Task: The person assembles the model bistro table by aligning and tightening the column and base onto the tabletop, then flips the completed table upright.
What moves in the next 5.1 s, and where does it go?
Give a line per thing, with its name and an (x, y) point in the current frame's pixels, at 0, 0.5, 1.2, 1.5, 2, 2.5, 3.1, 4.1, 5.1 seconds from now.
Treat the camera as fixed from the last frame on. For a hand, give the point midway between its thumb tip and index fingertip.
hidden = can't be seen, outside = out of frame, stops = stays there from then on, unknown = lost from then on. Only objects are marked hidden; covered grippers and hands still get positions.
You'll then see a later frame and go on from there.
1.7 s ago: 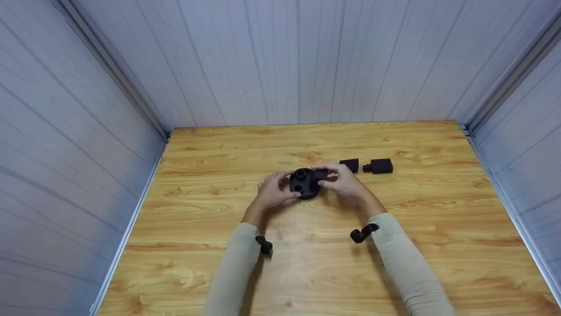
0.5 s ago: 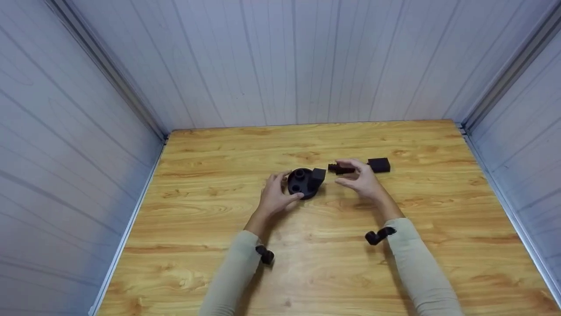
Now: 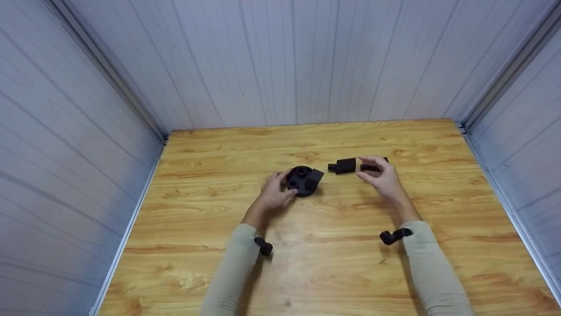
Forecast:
black block leg with threaded tip: (314, 178) (313, 178) (307, 180) (307, 180) (302, 181) (300, 182) (296, 180) stops
black block leg with threaded tip: (375, 165) (375, 165) (375, 165) (375, 165) (376, 166) (377, 163) (375, 160) (372, 157) (346, 161)
right hand: (356, 164) (372, 158) (376, 159) (376, 158) (377, 162) (378, 161) (378, 159) (369, 154) (344, 157)

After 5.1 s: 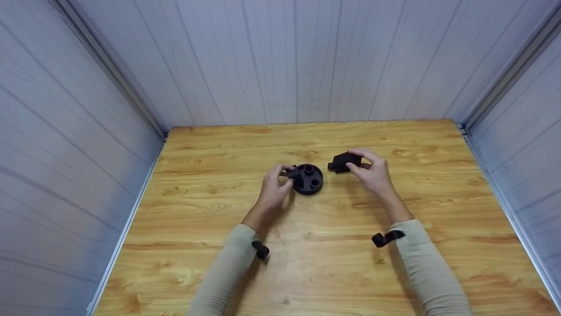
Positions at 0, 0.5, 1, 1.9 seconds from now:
black block leg with threaded tip: (346, 160) (334, 162) (325, 171) (320, 176)
right hand: (345, 156) (332, 158) (320, 166) (313, 174)

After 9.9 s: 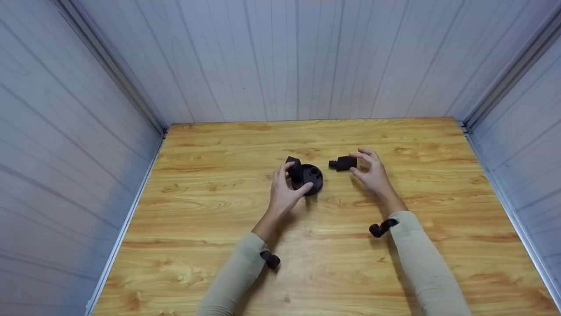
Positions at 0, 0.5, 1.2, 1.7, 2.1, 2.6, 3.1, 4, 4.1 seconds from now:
black block leg with threaded tip: (295, 167) (299, 164) (300, 163) (301, 160) (302, 161) (304, 157) stops
black block leg with threaded tip: (309, 181) (308, 182) (306, 182) (302, 180) (301, 181) (296, 176) (296, 176) (293, 171) (292, 171)
black block leg with threaded tip: (345, 163) (343, 164) (345, 160) (345, 161) (346, 156) (348, 161) (337, 162) (325, 167) (325, 167)
right hand: (348, 160) (347, 165) (349, 161) (349, 162) (350, 156) (349, 155) (340, 161) (324, 161) (324, 161)

